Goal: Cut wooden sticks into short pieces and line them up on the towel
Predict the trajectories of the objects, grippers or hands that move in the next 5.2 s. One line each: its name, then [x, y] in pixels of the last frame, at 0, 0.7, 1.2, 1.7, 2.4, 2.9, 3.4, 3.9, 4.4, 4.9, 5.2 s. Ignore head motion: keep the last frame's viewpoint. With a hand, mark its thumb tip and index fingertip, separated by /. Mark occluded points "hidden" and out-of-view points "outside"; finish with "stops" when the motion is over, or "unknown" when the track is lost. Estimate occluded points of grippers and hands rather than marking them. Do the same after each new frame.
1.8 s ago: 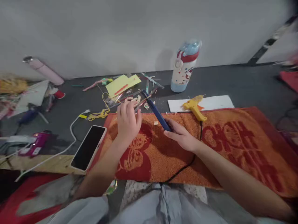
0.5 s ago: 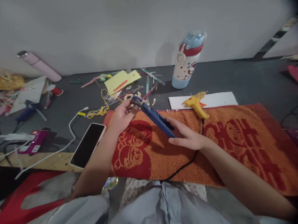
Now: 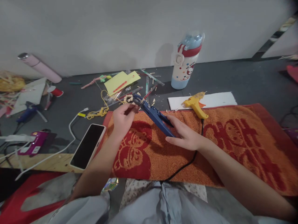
long thin wooden stick: [127, 112] [127, 113] [127, 113] [127, 113] [126, 113] [125, 114] [125, 113] [124, 108] [119, 108] stops
left hand: [140, 106]/[137, 110] [136, 109]/[137, 115] [136, 108]/[138, 108] [136, 109]/[139, 108] [135, 108]/[140, 109] [134, 108]/[139, 111] [133, 109]/[137, 116] [139, 109]/[136, 105] [165, 127]/[158, 117] stops
right hand: [165, 139]/[160, 117] [166, 143]/[158, 121] [166, 138]/[159, 118] [167, 138]/[159, 118] [165, 135]/[158, 119] [164, 135]/[158, 120] [164, 134]/[159, 119] [163, 130]/[159, 117] [159, 134]/[153, 120] stops

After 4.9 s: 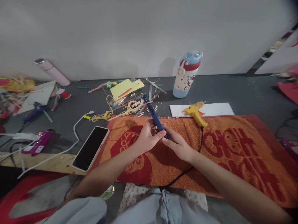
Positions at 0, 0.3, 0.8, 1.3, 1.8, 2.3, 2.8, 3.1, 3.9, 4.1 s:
blue-handled cutters: [154, 114] [154, 114] [156, 115] [152, 121] [152, 121] [153, 122] [154, 120] [154, 120] [155, 116] [155, 115]
long thin wooden stick: [126, 112] [126, 111] [130, 111] [128, 121] [129, 122] [130, 120] [129, 120] [129, 120] [128, 113] [128, 113]
left hand: [167, 131]/[160, 123] [166, 131]/[160, 123] [146, 117]/[143, 115] [138, 113]/[140, 115] [139, 113]/[141, 115] [140, 112]/[140, 119] [140, 113]/[138, 121] [137, 115]/[136, 121] [166, 128]/[162, 123] [166, 128]/[162, 124]
right hand: [161, 139]/[156, 126] [161, 138]/[156, 126] [164, 135]/[160, 123] [162, 144]/[157, 127] [161, 145]/[157, 128] [165, 147]/[160, 126] [165, 142]/[160, 125] [165, 139]/[159, 126] [163, 136]/[155, 128] [162, 136]/[156, 128]

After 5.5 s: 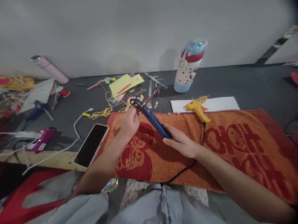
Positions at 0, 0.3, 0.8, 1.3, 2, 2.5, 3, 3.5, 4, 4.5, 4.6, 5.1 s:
blue-handled cutters: [152, 118] [153, 117] [152, 119] [155, 116] [155, 115] [155, 116] [156, 113] [154, 111] [154, 111] [157, 111] [154, 114] [151, 117]
long thin wooden stick: [128, 119] [129, 118] [128, 116] [128, 114] [128, 114] [128, 114] [128, 109] [125, 110] [126, 111] [130, 107] [127, 112] [128, 118]
left hand: [135, 111]/[138, 115] [139, 108]/[140, 115] [140, 112]/[142, 104] [140, 108]/[140, 111] [139, 108]/[138, 114] [138, 108]/[138, 116] [145, 111]/[140, 106] [166, 127]/[161, 118] [164, 127]/[160, 120] [154, 118]/[151, 113] [138, 111]/[140, 108] [137, 110]/[139, 112]
right hand: [162, 140]/[158, 125] [165, 140]/[160, 123] [168, 146]/[159, 124] [165, 139]/[161, 120] [167, 137]/[162, 120] [166, 136]/[160, 123] [165, 132]/[160, 122] [164, 136]/[157, 122] [164, 136]/[158, 122] [166, 132]/[159, 119] [165, 134]/[159, 120] [162, 139]/[157, 124]

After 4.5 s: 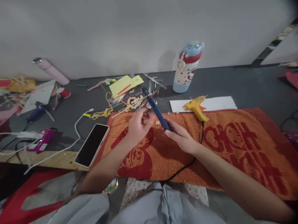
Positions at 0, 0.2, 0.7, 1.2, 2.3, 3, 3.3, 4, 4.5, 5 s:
blue-handled cutters: [156, 110] [154, 113] [150, 117] hidden [149, 126] [147, 146] stops
long thin wooden stick: [129, 107] [127, 112] [128, 118] [128, 117] [124, 119] [142, 124] [146, 128] [148, 129] stops
left hand: [153, 117]/[150, 112] [138, 110]/[139, 107] [137, 110]/[139, 112] [138, 108]/[139, 112] [135, 107]/[135, 108] [155, 124]/[155, 123] [160, 129]/[161, 127] [161, 130]/[164, 127] stops
right hand: [165, 131]/[158, 118] [164, 132]/[158, 120] [162, 138]/[156, 123] unknown

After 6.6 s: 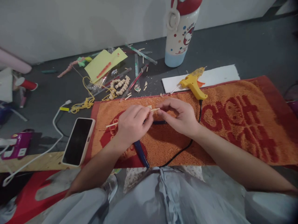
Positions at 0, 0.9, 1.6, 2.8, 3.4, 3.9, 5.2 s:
blue-handled cutters: [139, 138] [136, 132] [136, 132] [149, 118] [143, 109] [143, 110] [141, 110]
long thin wooden stick: [133, 118] [108, 107] [102, 105] [100, 106] [107, 108] [108, 110] [108, 111]
left hand: [150, 112]/[149, 114] [126, 99]/[128, 96] [118, 95]/[123, 93] [107, 89]/[111, 88] [120, 96]/[125, 94] [123, 97]/[127, 95] [121, 99]/[125, 95]
right hand: [158, 111]/[156, 110] [142, 157]/[152, 119] [140, 157]/[150, 121] [157, 127]/[154, 134] [149, 125]/[146, 125] [148, 125]/[148, 126] [148, 121]/[150, 129]

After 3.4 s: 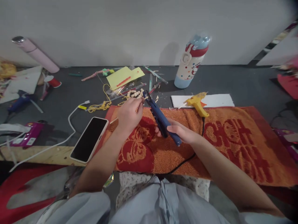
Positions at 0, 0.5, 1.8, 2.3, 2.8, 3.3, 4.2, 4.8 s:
left hand: [141, 102]/[144, 102] [143, 104]/[145, 103] [141, 105]/[143, 103] [140, 107]/[142, 104] stops

